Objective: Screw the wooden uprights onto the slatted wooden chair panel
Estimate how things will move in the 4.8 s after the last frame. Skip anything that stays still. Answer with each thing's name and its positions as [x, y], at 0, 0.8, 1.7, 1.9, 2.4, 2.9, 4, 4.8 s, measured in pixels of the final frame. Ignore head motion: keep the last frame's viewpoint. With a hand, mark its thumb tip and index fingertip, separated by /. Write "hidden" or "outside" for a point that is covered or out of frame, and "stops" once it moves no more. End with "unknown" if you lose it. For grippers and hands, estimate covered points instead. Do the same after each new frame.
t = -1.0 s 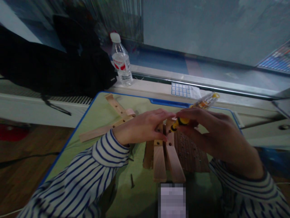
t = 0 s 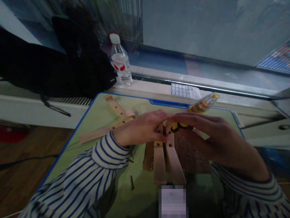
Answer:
right hand: [184, 134]/[169, 120] [181, 132]/[175, 121] [183, 134]/[171, 121] [182, 133]/[176, 122] [180, 132]/[170, 121] [186, 132]/[174, 117] [183, 137]/[169, 122] [182, 131]/[177, 120]

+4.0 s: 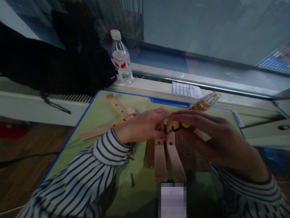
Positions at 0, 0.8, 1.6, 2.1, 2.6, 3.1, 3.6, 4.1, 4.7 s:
yellow and black screwdriver: [179, 126] [183, 122] [181, 121] [184, 122] [183, 121] [183, 121] [182, 120] [184, 118] [183, 117]
left hand: [170, 139]/[179, 120] [171, 138]/[180, 118] [170, 139]/[179, 117] [170, 139]/[179, 117] [178, 129]/[178, 122] [180, 128]/[176, 124] [179, 129]/[177, 127] [182, 128]/[179, 123] [178, 127]/[179, 127]
right hand: [185, 135]/[171, 120] [184, 129]/[178, 118] [186, 129]/[175, 116] [183, 129]/[181, 121] [183, 127]/[181, 121] [189, 126]/[177, 112] [186, 126]/[177, 114] [183, 124]/[179, 117] [181, 124]/[180, 116]

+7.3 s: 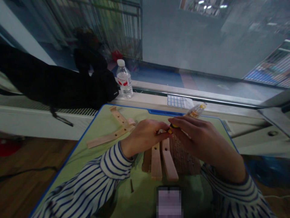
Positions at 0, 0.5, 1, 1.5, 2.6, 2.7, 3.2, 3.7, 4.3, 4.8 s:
right hand: [175, 132]/[167, 122] [173, 133]/[169, 124] [192, 187]/[192, 182] [176, 207]/[181, 196] [176, 131]/[170, 124] [175, 132]/[169, 124] [173, 130]/[167, 124] [172, 129]/[170, 126] [165, 129]/[170, 128] [170, 126]/[174, 130]

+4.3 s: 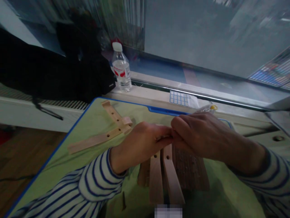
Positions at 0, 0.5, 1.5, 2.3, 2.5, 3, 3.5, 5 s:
yellow and black screwdriver: [174, 134] [174, 134] [175, 134] [175, 133] [180, 133] hidden hidden [178, 138]
left hand: [174, 140]/[173, 141] [174, 140]/[174, 142] [174, 141]/[175, 139] [173, 141]/[172, 139] [174, 141]/[172, 141] [173, 142]/[171, 142] [173, 142]/[171, 143] [170, 150]/[169, 128]
right hand: [171, 136]/[176, 134] [177, 132]/[181, 137] [179, 136]/[185, 139] [178, 137]/[181, 136] [179, 140]/[179, 134] [176, 142]/[177, 138] [175, 141]/[176, 139] [181, 148]/[184, 144]

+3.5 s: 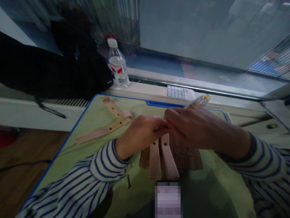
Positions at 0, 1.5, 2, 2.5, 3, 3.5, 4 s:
left hand: [169, 130]/[168, 131] [167, 138]/[165, 119] [165, 138]/[165, 123] [167, 139]/[166, 121] [170, 133]/[172, 122] [173, 132]/[173, 127] [171, 131]/[174, 130]
right hand: [170, 127]/[171, 126] [175, 133]/[177, 130] unknown

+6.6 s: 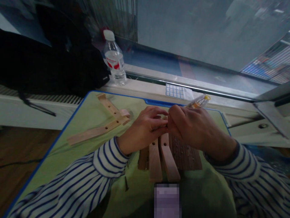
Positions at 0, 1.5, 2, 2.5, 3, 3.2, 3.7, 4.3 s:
yellow and black screwdriver: [169, 123] [168, 127] [169, 125] [170, 122] [172, 121] [173, 121] [175, 118] [170, 124]
left hand: [170, 130]/[172, 129] [171, 133]/[171, 130] [170, 133]/[172, 129] [166, 138]/[169, 117] [164, 136]/[168, 117] [163, 135]/[168, 117] [169, 127]/[172, 123] [170, 129]/[173, 126]
right hand: [169, 119]/[171, 121] [172, 125]/[174, 123] [170, 124]/[170, 123] [168, 126]/[170, 125] [171, 125]/[172, 125] [171, 125]/[172, 125] [168, 121]/[172, 120] [179, 125]/[173, 129]

